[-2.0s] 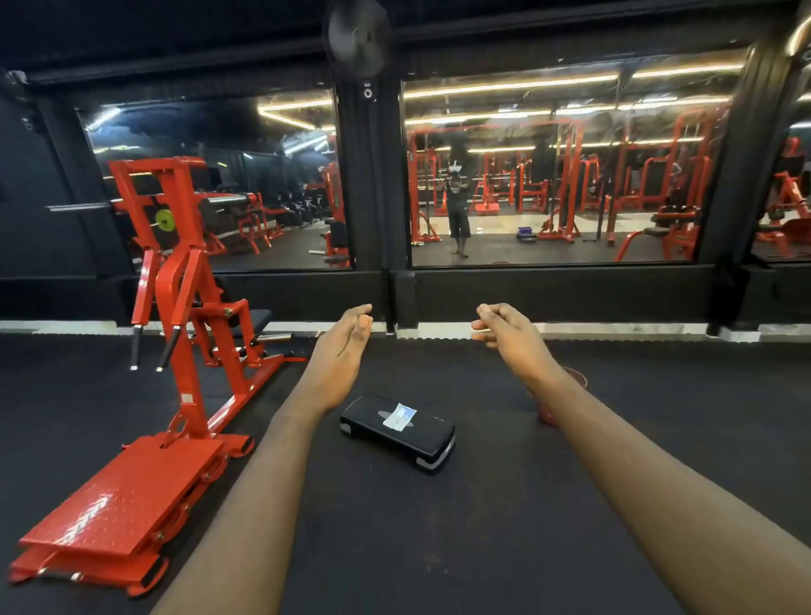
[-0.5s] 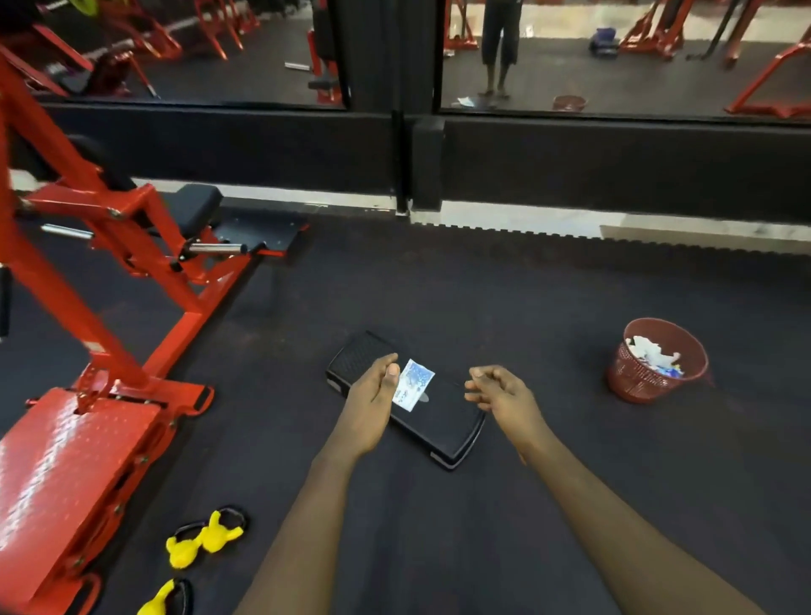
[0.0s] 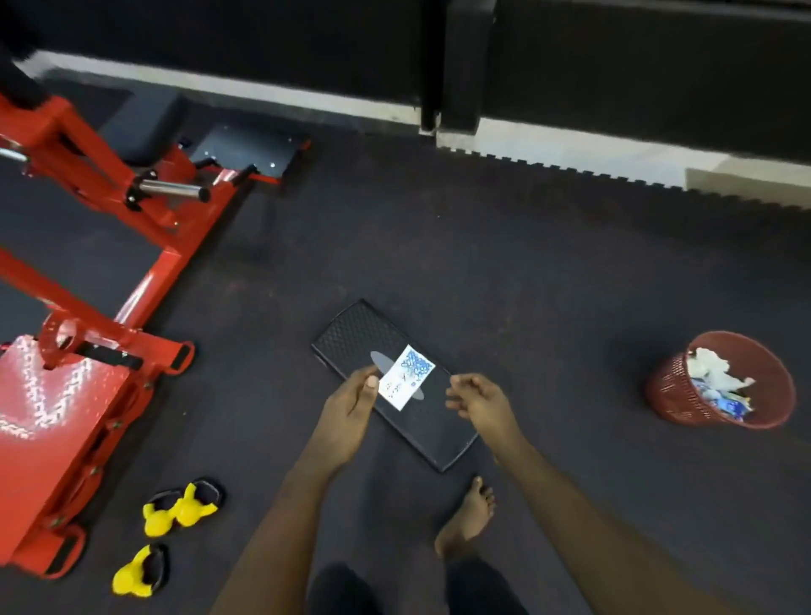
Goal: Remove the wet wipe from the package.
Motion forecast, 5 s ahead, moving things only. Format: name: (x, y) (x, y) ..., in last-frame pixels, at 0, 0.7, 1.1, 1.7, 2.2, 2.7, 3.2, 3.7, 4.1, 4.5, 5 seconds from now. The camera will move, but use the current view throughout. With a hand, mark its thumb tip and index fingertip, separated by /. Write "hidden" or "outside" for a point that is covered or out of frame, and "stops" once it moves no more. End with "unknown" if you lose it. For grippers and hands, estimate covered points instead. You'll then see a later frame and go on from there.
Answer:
white wet wipe: hidden hidden hidden hidden hidden hidden (404, 379) (406, 376) (416, 370) (424, 369) (418, 375)
left hand: (375, 379)/(388, 370) (375, 346)/(382, 343) (392, 366)/(399, 358) (387, 389)/(393, 383) (387, 382)/(391, 388) (391, 393)/(397, 382) (393, 393)/(398, 381) (393, 393)/(398, 381) (379, 388)/(383, 383) (401, 386)/(407, 379) (403, 372)/(406, 370)
right hand: (454, 381)/(450, 385) (413, 363)/(411, 361) (414, 379)/(414, 374) (412, 370)/(409, 369) (410, 380)/(404, 375) (406, 381)/(405, 381) (407, 376)/(407, 375) (407, 373)/(410, 374) (419, 365)/(421, 366) (431, 372)/(423, 363) (426, 374)/(419, 368)

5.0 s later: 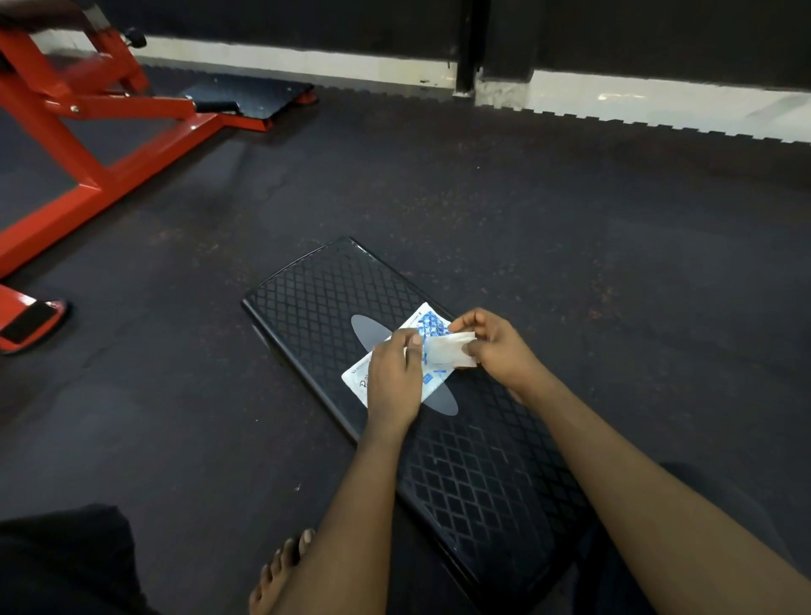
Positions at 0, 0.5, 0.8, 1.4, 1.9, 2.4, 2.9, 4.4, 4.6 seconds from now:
white wet wipe: (450, 351) (450, 348) (464, 325) (445, 43) hidden hidden hidden hidden hidden
left hand: (416, 337)/(423, 339) (433, 335)/(435, 332) (430, 316)/(436, 314) (378, 20)/outside unknown
right hand: (468, 350)/(453, 333) (462, 319)/(451, 334) (468, 324)/(468, 319) (451, 97)/(451, 45) unknown

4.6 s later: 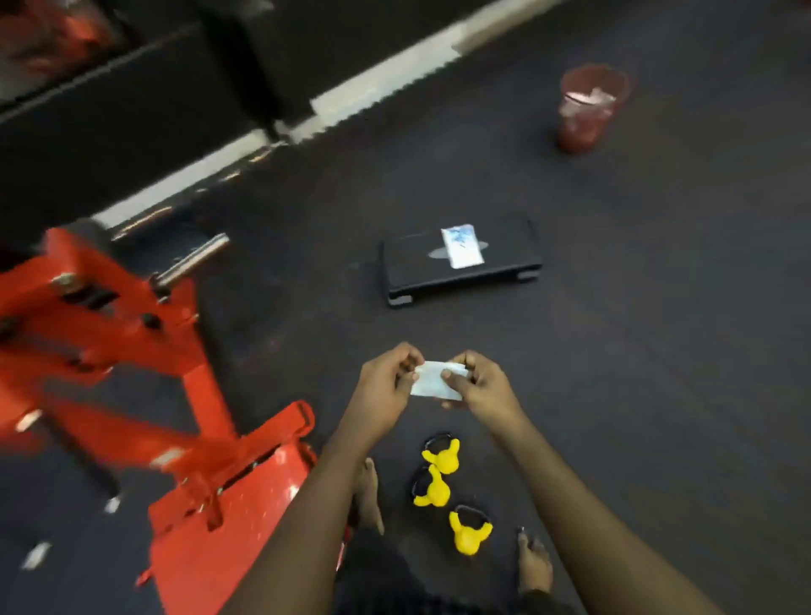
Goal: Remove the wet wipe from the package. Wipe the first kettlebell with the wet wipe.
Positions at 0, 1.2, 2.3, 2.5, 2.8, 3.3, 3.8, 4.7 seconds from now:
white wet wipe: (438, 379) (486, 490) (465, 549) (474, 555) (473, 551) (479, 572) (478, 581) (475, 588)
yellow kettlebell with black handle: (469, 533) (469, 533) (469, 533) (469, 533) (469, 533) (471, 545) (459, 562) (459, 566)
left hand: (409, 377)/(418, 368) (481, 478)/(484, 474) (450, 510)/(449, 505) (459, 513)/(458, 505) (464, 519)/(465, 501) (464, 530)/(470, 522) (451, 557)/(460, 555) (455, 560)/(465, 560)
right hand: (445, 375)/(448, 378) (490, 493)/(491, 492) (465, 557)/(468, 552) (475, 560)/(478, 557) (475, 557)/(476, 552) (479, 578)/(483, 574) (473, 587)/(482, 576) (471, 593)/(471, 579)

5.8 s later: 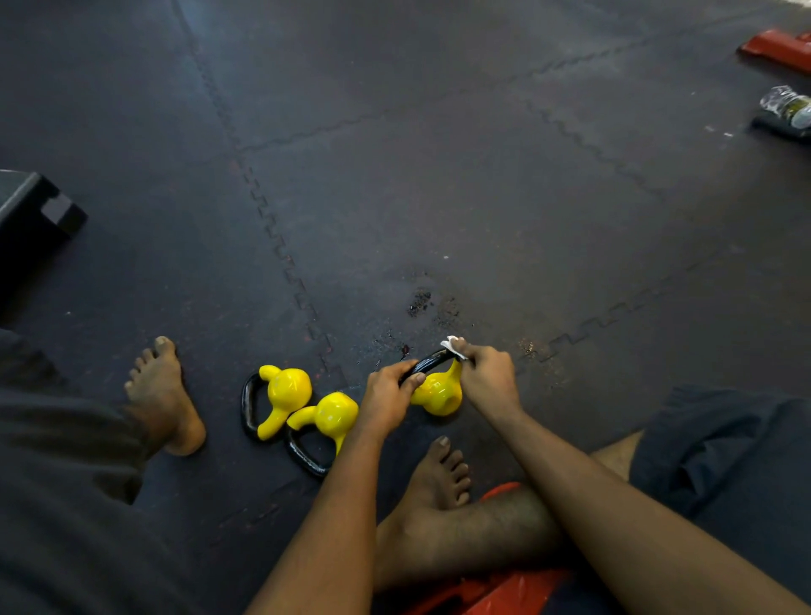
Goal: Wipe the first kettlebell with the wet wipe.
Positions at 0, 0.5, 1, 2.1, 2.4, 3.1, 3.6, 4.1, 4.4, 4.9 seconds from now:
white wet wipe: (454, 346) (453, 347) (451, 348) (453, 344) (461, 350) (471, 355) (466, 386) (466, 398) (462, 374) (460, 383)
yellow kettlebell with black handle: (436, 384) (435, 384) (433, 383) (436, 383) (438, 387) (443, 390) (446, 398) stops
left hand: (422, 374)/(419, 360) (421, 374)/(418, 360) (417, 373)/(416, 363) (419, 373)/(421, 363) (423, 379)/(422, 362) (428, 378)/(429, 366) (433, 389)/(434, 373) (429, 394)/(431, 378) stops
right hand: (466, 357)/(452, 340) (464, 358)/(450, 340) (455, 359)/(442, 339) (460, 353)/(449, 336) (465, 352)/(450, 353) (474, 359)/(459, 360) (476, 376)/(469, 386) (473, 383)/(470, 396) (473, 372)/(452, 376) (472, 376)/(455, 384)

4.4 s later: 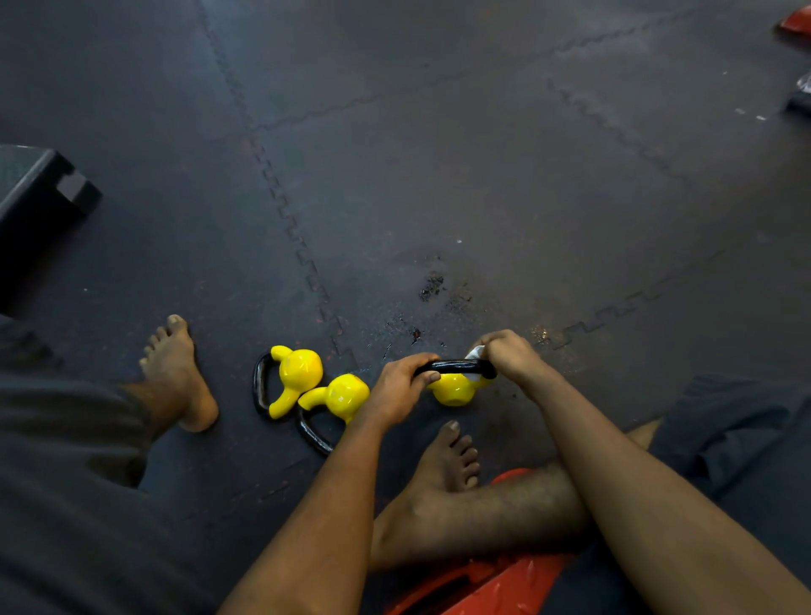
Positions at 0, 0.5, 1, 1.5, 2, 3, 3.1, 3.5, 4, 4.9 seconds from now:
white wet wipe: (475, 359) (473, 367) (479, 389) (476, 343) (479, 335) (477, 353) (477, 354) (475, 337) (461, 342) (475, 340)
yellow kettlebell with black handle: (455, 382) (454, 383) (456, 386) (454, 379) (452, 372) (445, 369) (446, 368) (448, 365) (447, 363) (448, 372)
left hand: (435, 374)/(438, 358) (436, 377)/(438, 360) (441, 382)/(444, 366) (435, 369)/(439, 359) (432, 365)/(436, 351) (422, 367)/(426, 361) (424, 368)/(427, 361) (428, 365)/(430, 359) (435, 361)/(435, 359) (417, 364)/(424, 352)
right hand: (486, 357)/(464, 361) (486, 361)/(468, 369) (487, 373)/(477, 385) (487, 343)/(474, 345) (482, 334)/(476, 333) (478, 346)/(473, 363) (480, 345)/(471, 358) (475, 347)/(466, 353) (467, 353)/(457, 339) (476, 350)/(464, 351)

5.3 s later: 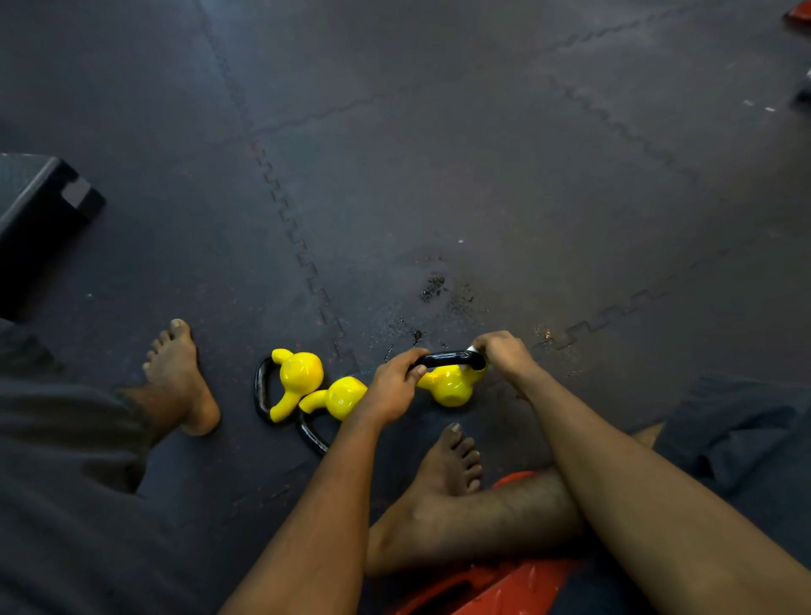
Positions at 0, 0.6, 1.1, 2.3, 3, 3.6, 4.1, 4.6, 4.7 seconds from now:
right hand: (467, 358)/(464, 362) (474, 346)/(463, 354) (451, 363)/(465, 357) (458, 377)/(470, 361) (463, 378)/(466, 361) (459, 371)/(472, 360) (461, 366)/(471, 354) (469, 363)/(468, 348) (471, 365)/(467, 348)

